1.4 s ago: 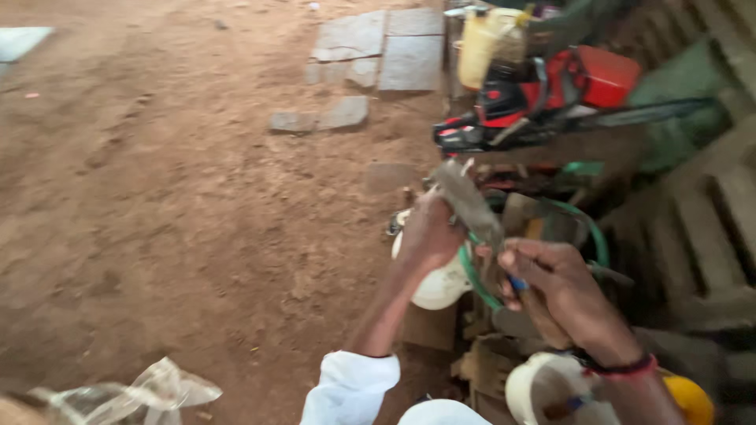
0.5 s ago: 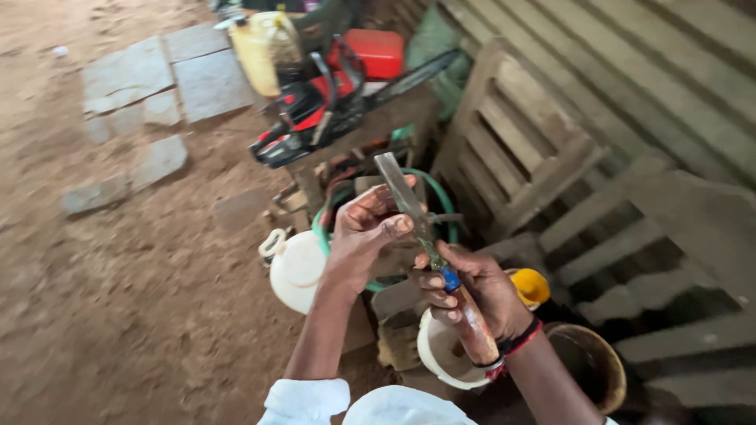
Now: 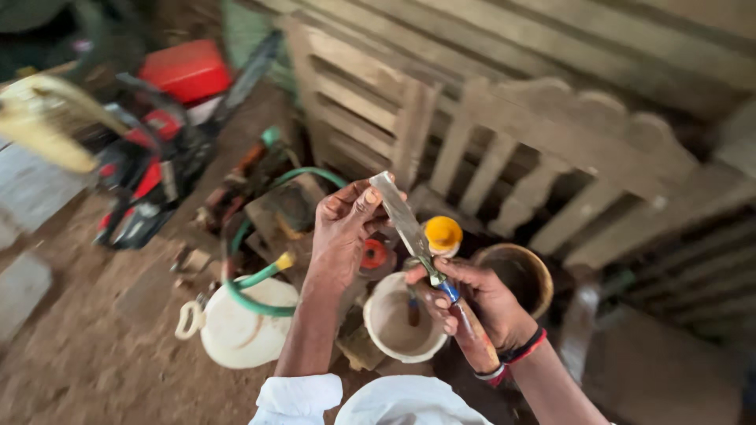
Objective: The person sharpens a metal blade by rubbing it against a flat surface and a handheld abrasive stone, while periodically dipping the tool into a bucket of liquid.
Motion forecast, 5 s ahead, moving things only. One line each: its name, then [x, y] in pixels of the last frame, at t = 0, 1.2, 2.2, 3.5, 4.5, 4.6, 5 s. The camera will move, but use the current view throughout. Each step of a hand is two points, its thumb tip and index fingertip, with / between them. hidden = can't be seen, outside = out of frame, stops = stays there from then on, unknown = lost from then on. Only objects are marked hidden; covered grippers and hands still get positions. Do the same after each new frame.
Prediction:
wide chisel with wooden handle and blue collar: [435, 274] [620, 413] outside [615, 403] [615, 390] outside [621, 378]
left hand: [373, 190]/[388, 181] [588, 363]/[593, 359] [575, 393]/[575, 400] [578, 346]/[585, 353] [576, 335]/[581, 342] [574, 395]/[579, 404] [582, 330]/[581, 339]
right hand: [444, 260]/[414, 280] [615, 415]/[620, 404] outside [617, 412]/[617, 394] [613, 399]/[622, 394] outside [615, 385]/[624, 393]

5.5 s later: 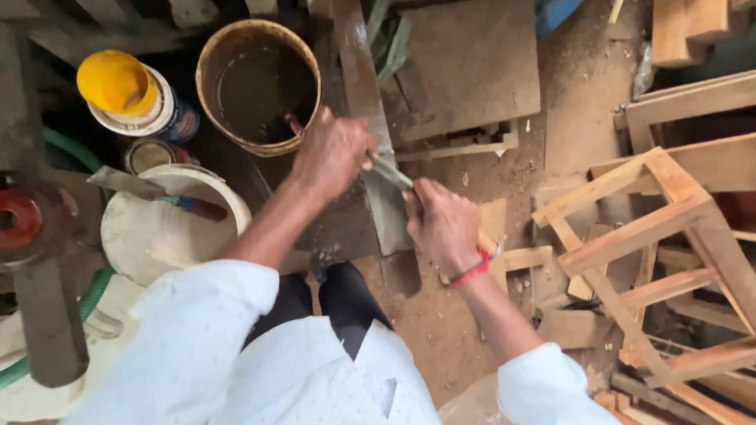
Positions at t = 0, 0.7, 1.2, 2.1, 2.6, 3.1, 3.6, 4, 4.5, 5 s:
wide chisel with wooden handle and blue collar: [415, 189] [440, 278] [441, 287] [416, 189] [415, 179] [417, 174] [419, 175] [428, 187] [436, 213] [442, 248]
left hand: [362, 150]/[372, 152] [391, 253]/[394, 259] [378, 251]/[392, 257] [363, 154]/[373, 161] [359, 156]/[366, 157] [360, 149]/[365, 152] [361, 148]/[365, 141] [360, 170]/[365, 171] [370, 189]/[380, 185] [372, 241]/[388, 225]
right hand: [413, 203]/[420, 202] [438, 286]/[440, 276] [439, 292]/[440, 285] [414, 204]/[424, 204] [409, 191]/[421, 190] [415, 181]/[423, 180] [416, 182]/[426, 182] [431, 204]/[435, 198] [443, 229]/[442, 203] [447, 265]/[447, 258]

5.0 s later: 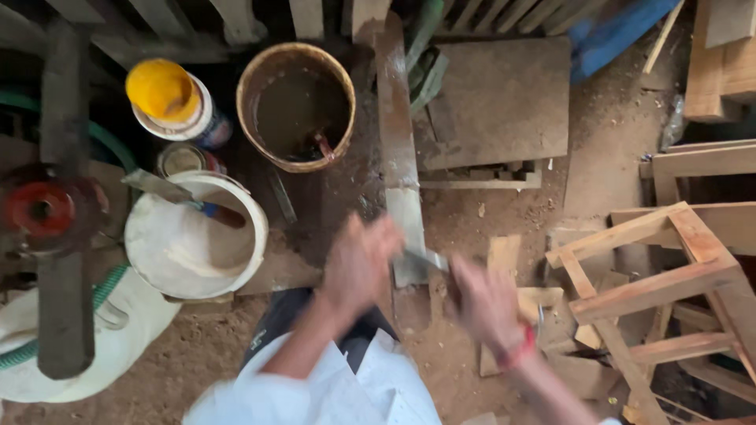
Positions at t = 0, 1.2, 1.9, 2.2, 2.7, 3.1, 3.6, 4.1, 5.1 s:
wide chisel with wooden handle and blue collar: [449, 266] [436, 191] [439, 239] [432, 187] [431, 196] [447, 248] [451, 293] [440, 257] [442, 276]
left hand: [381, 251]/[398, 237] [374, 177]/[381, 173] [370, 217]/[378, 218] [373, 187]/[376, 190] [372, 182]/[377, 182] [384, 229]/[398, 226] [386, 276]/[402, 265] [385, 243]/[386, 237] [382, 262]/[397, 253]
right hand: [452, 282]/[453, 275] [439, 216]/[440, 195] [442, 256]/[441, 239] [435, 227]/[439, 216] [430, 217]/[435, 204] [445, 257]/[448, 254] [449, 301]/[452, 287] [435, 265]/[440, 257] [439, 285]/[444, 279]

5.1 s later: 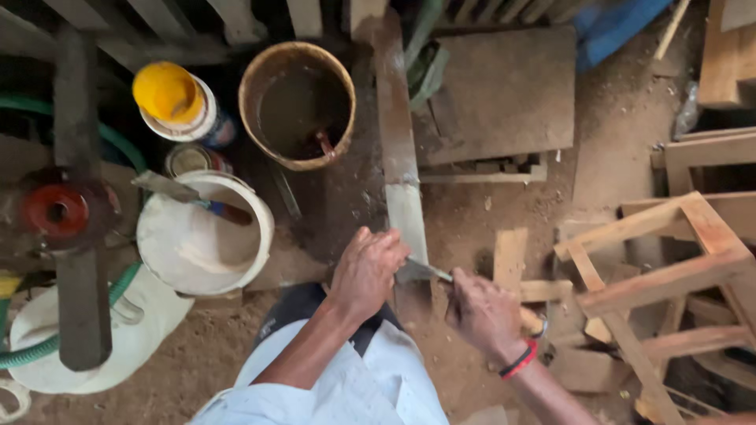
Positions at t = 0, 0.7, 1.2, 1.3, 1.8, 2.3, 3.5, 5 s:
wide chisel with wooden handle and blue collar: [452, 279] [441, 202] [438, 200] [436, 202] [431, 190] [409, 246] [379, 222] [336, 176]
left hand: [390, 266]/[405, 256] [379, 187]/[384, 187] [378, 184]/[384, 183] [380, 186]/[383, 180] [379, 165]/[382, 160] [371, 189]/[386, 170] [350, 119]/[363, 146] [300, 114]/[302, 117]
right hand: [450, 288]/[455, 282] [436, 227]/[444, 203] [436, 214]/[443, 207] [436, 213]/[439, 200] [432, 203]/[437, 185] [409, 214]/[409, 249] [384, 192]/[380, 231] [331, 154]/[333, 164]

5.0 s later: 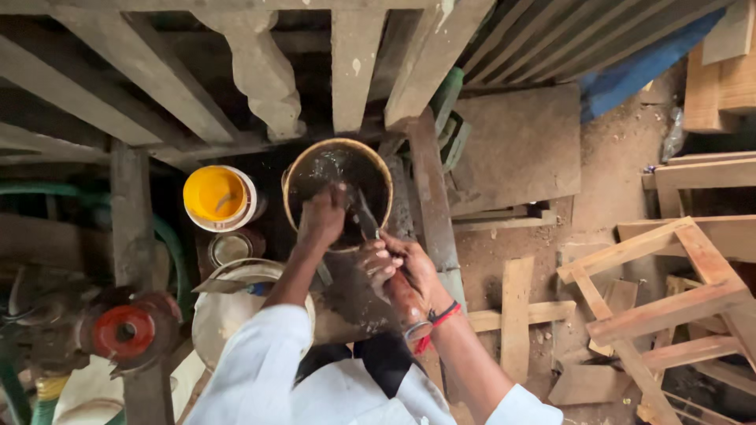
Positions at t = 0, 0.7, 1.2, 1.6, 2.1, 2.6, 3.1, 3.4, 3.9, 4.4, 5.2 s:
wide chisel with wooden handle and blue collar: [382, 248] [384, 256] [472, 338] [504, 341] [518, 324] [518, 330] [518, 304] [522, 303] [527, 310] [527, 323] [511, 313]
left hand: [340, 190]/[339, 189] [363, 227]/[373, 197] [437, 287]/[437, 248] [455, 294]/[450, 263] [474, 301]/[492, 281] [472, 306]/[479, 307] [471, 281]/[472, 287] [472, 300]/[476, 300] [472, 290]/[479, 292] [470, 302]/[484, 297] [460, 287]/[467, 290]
right hand: [381, 234]/[385, 246] [387, 245]/[387, 254] [476, 316]/[474, 352] [500, 326]/[492, 348] [507, 324]/[516, 321] [513, 344]/[519, 325] [510, 317]/[516, 294] [516, 315]/[518, 292] [524, 331]/[525, 300] [518, 335]/[521, 304] [501, 320]/[510, 304]

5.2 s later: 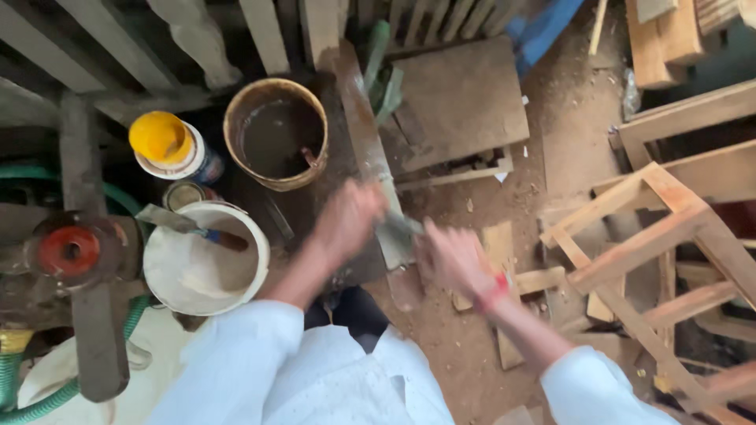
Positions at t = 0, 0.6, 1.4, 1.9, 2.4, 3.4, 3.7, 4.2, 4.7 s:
wide chisel with wooden handle and blue collar: [425, 233] [433, 266] [403, 239] [351, 220] [334, 195] [307, 156] [324, 175] [416, 225] [421, 246]
left hand: [371, 207]/[379, 210] [380, 249]/[386, 251] [363, 178]/[369, 156] [331, 184]/[308, 136] [284, 111]/[292, 123] [276, 132]/[285, 108] [272, 124]/[271, 133] [314, 156]/[327, 162] [377, 218]/[379, 215]
right hand: [420, 243]/[429, 229] [433, 287]/[436, 259] [401, 212]/[408, 242] [350, 194]/[356, 223] [333, 173]/[342, 199] [298, 146]/[289, 151] [326, 169]/[302, 176] [413, 240]/[417, 202] [424, 260]/[415, 225]

